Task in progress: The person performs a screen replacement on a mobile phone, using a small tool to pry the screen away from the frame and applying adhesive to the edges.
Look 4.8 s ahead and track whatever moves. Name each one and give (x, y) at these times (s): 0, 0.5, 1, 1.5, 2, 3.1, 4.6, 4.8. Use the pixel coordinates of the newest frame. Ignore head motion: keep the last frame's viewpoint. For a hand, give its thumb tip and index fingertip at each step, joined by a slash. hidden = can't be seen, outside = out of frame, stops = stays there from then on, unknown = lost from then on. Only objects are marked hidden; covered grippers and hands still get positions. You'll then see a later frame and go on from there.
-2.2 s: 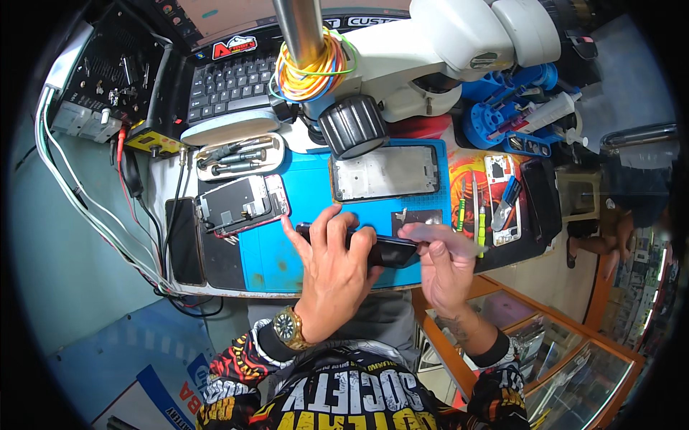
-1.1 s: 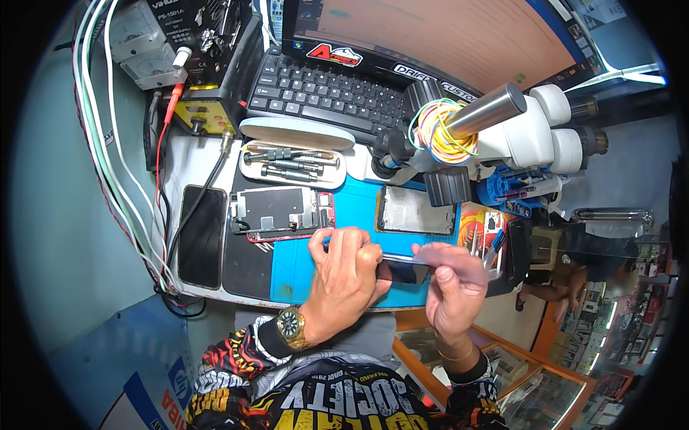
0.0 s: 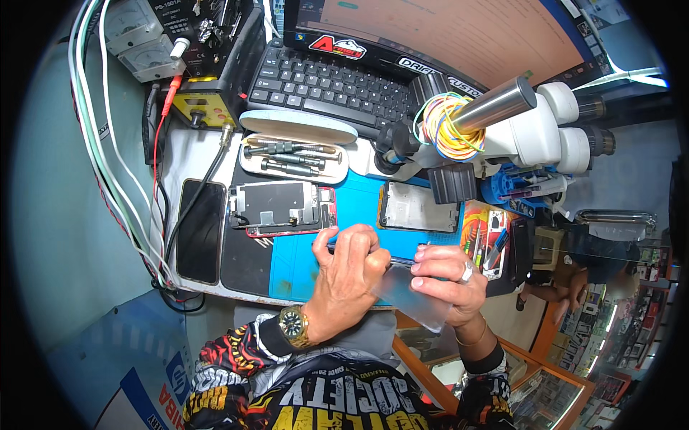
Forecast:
dark blue smartphone: (379, 259) (379, 260) (377, 260) (379, 265) (377, 264) (362, 263) (352, 267) (358, 265)
translucent plastic pry card: (412, 296) (409, 296) (416, 281) (425, 279) (407, 273) (379, 276) (360, 274) (371, 276)
left hand: (383, 269)/(387, 255) (377, 269)/(385, 260) (384, 279)/(381, 258) (369, 274)/(369, 256) (369, 273)/(371, 256) (369, 271)/(373, 254) (364, 274)/(369, 260) (373, 276)/(374, 260)
right hand: (409, 295)/(412, 280) (414, 295)/(411, 278) (415, 281)/(417, 265) (421, 285)/(422, 271) (421, 284)/(420, 280) (378, 276)/(378, 263) (364, 281)/(364, 272) (376, 279)/(378, 272)

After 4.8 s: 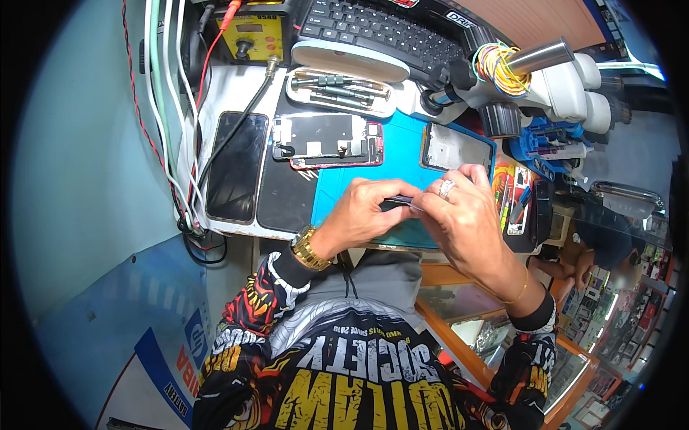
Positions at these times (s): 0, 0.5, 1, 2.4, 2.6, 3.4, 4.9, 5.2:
dark blue smartphone: (403, 201) (421, 202) (424, 208) (423, 206) (422, 206) (399, 210) (414, 217) (414, 218)
translucent plastic pry card: (418, 211) (445, 213) (450, 217) (469, 217) hidden hidden (468, 231) (464, 229)
left hand: (416, 213)/(416, 198) (406, 217)/(416, 199) (399, 221)/(410, 206) (396, 220)/(408, 206) (397, 223)/(408, 208) (366, 209)/(377, 198) (387, 244)/(408, 234) (391, 243)/(415, 229)
right hand: (423, 214)/(426, 206) (449, 214)/(452, 212) (458, 223)/(460, 218) (468, 225)/(462, 208) (465, 228)/(464, 220) (466, 237)/(463, 228) (471, 237)/(470, 228) (472, 238)/(468, 228)

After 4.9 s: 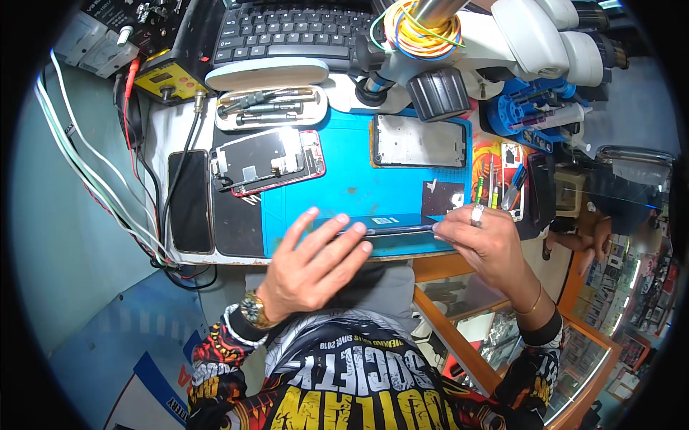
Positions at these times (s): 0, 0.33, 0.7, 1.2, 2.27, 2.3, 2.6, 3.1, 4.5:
dark blue smartphone: (371, 226) (375, 226) (377, 225) (373, 228) (360, 202) (365, 203) (387, 225) (400, 211) (407, 213)
translucent plastic pry card: (441, 233) (436, 231) (439, 231) hidden (378, 228) (376, 228) (427, 227) hidden hidden
left hand: (346, 259)/(364, 247) (355, 256)/(374, 239) (350, 254)/(372, 239) (346, 251)/(360, 241) (318, 223)/(336, 213) (321, 227)/(340, 215) (386, 230)/(403, 218) (402, 236)/(416, 224) (433, 229)/(413, 175)
right hand: (446, 239)/(442, 230) (448, 240)/(440, 230) (446, 235)/(445, 229) (446, 251)/(449, 246) (378, 236)/(378, 228) (375, 236)/(375, 229) (422, 226)/(430, 221) (426, 228)/(430, 219) (450, 219)/(454, 210)

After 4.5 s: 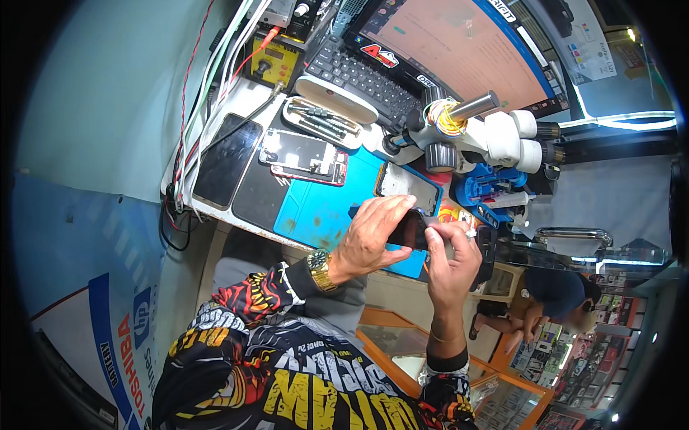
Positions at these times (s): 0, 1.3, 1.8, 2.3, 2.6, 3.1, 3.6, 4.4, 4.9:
dark blue smartphone: (398, 226) hidden (393, 245) (386, 250) (397, 250) (394, 251) (395, 250) (397, 248) (398, 243)
translucent plastic pry card: hidden (425, 257) (424, 262) (424, 271) (435, 272) (434, 276) (431, 273) (437, 266) (435, 263)
right hand: (428, 233)/(431, 228) (427, 265)/(432, 258) (428, 270)/(431, 260) (420, 281)/(425, 271) (432, 279)/(438, 269) (434, 285)/(438, 270) (436, 285)/(437, 267) (438, 273)/(440, 262) (434, 269)/(438, 258)

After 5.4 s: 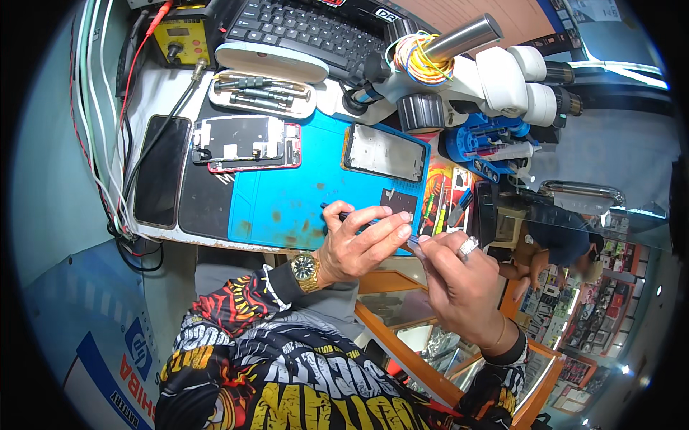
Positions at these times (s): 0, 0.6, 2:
translucent plastic pry card: (418, 248) (439, 251) (406, 248)
left hand: (394, 243)/(407, 231) (390, 243)/(403, 222) (384, 245)/(373, 225)
right hand: (424, 260)/(422, 246) (438, 253)/(440, 248) (424, 270)/(412, 244)

